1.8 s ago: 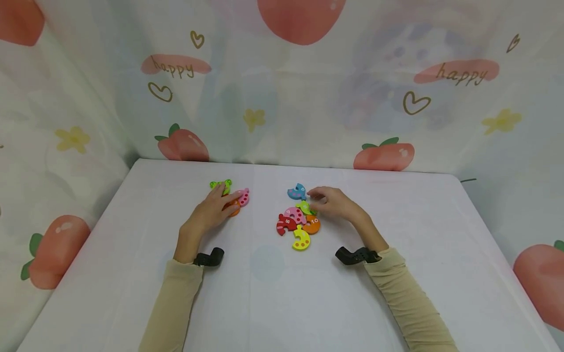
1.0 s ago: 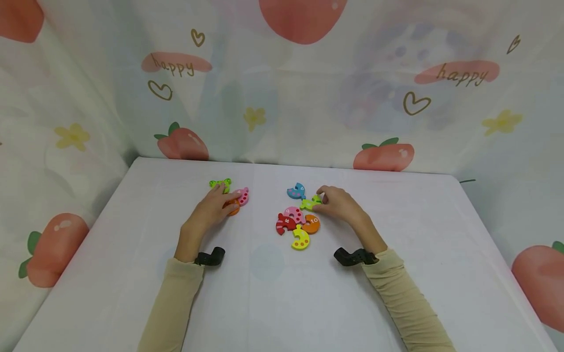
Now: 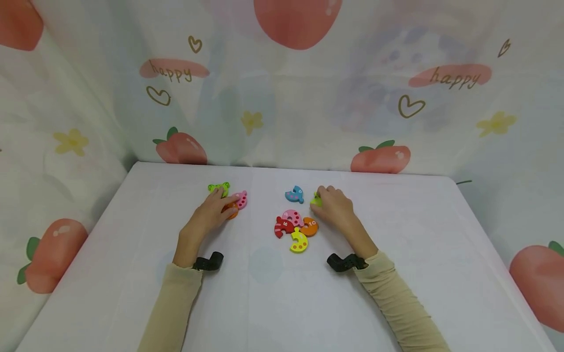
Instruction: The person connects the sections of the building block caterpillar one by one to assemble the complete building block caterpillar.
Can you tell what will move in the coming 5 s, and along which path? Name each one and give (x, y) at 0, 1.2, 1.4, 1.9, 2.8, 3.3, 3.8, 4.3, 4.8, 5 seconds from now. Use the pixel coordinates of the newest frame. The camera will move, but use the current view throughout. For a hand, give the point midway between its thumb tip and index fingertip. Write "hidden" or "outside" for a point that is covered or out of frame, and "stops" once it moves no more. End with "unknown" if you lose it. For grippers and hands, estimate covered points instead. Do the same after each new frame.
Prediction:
light green caterpillar segment: (316, 199) (316, 192) (290, 183) (249, 189) (244, 192) (245, 191) (246, 193) stops
right hand: (325, 201) (319, 194) (294, 187) (255, 190) (252, 192) (254, 193) (256, 192) (258, 190) (263, 189) (274, 187)

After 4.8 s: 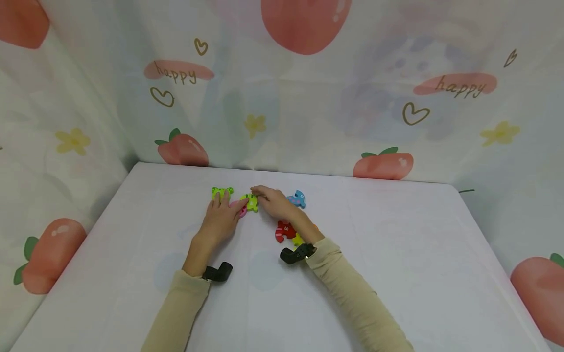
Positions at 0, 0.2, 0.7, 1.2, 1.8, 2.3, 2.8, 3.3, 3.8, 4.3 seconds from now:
right hand: (265, 192) (276, 190) (302, 206) (303, 226) (304, 225) (315, 204) (305, 199) stops

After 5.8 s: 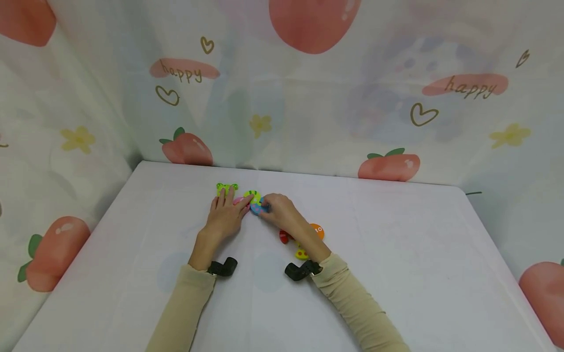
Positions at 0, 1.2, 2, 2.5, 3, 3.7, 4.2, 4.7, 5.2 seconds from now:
yellow caterpillar segment: (301, 252) (301, 252) (303, 249) (303, 249) (302, 250) (298, 256) (298, 255) (281, 220) (271, 211)
right hand: (271, 210) (306, 216) (316, 251) (317, 259) (315, 263) (310, 269) (305, 265) (289, 230) (278, 214)

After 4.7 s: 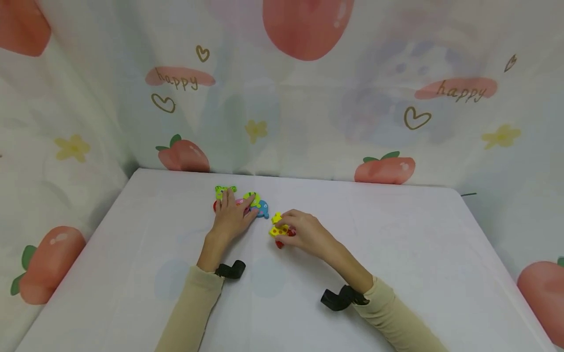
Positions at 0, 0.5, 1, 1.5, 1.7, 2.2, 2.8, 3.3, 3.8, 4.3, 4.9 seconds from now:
yellow caterpillar segment: (279, 225) (269, 216) stops
right hand: (287, 234) (276, 219) (276, 212) (276, 213) (275, 216) (276, 218) (306, 213) (316, 213) (296, 235) (293, 244) (301, 236)

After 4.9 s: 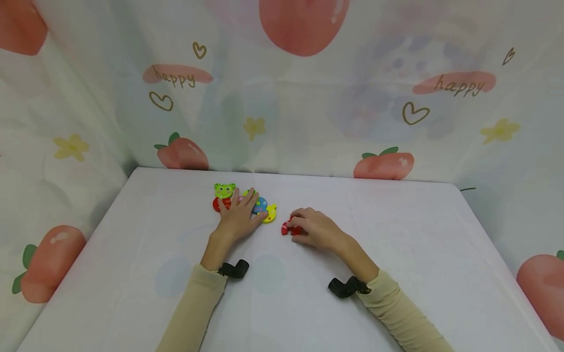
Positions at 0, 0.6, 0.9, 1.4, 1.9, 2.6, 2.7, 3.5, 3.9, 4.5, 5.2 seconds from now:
red striped caterpillar segment: (291, 229) (295, 221) (295, 221) (295, 221) (295, 220) (278, 205) stops
pink dotted caterpillar segment: (299, 226) (299, 226) (299, 226) (299, 226) (299, 226) (299, 226) (299, 226) (299, 226) (299, 226) (299, 226) (312, 225)
right hand: (300, 233) (305, 225) (305, 225) (305, 224) (303, 224) (285, 207) (285, 208) (285, 210) (287, 208) (308, 205) (313, 217)

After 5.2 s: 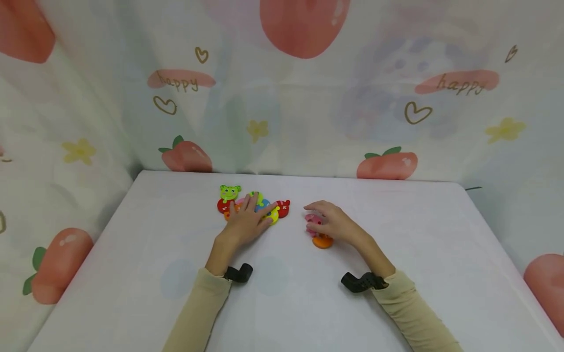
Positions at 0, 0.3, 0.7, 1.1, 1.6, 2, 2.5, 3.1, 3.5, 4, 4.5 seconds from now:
pink dotted caterpillar segment: (314, 225) (314, 224) (314, 224) (315, 224) (314, 224) (314, 223) (314, 222) (314, 222) (314, 223) (312, 219) (301, 205)
right hand: (316, 218) (319, 220) (321, 226) (319, 228) (318, 227) (318, 226) (317, 226) (317, 225) (317, 223) (317, 219) (306, 206)

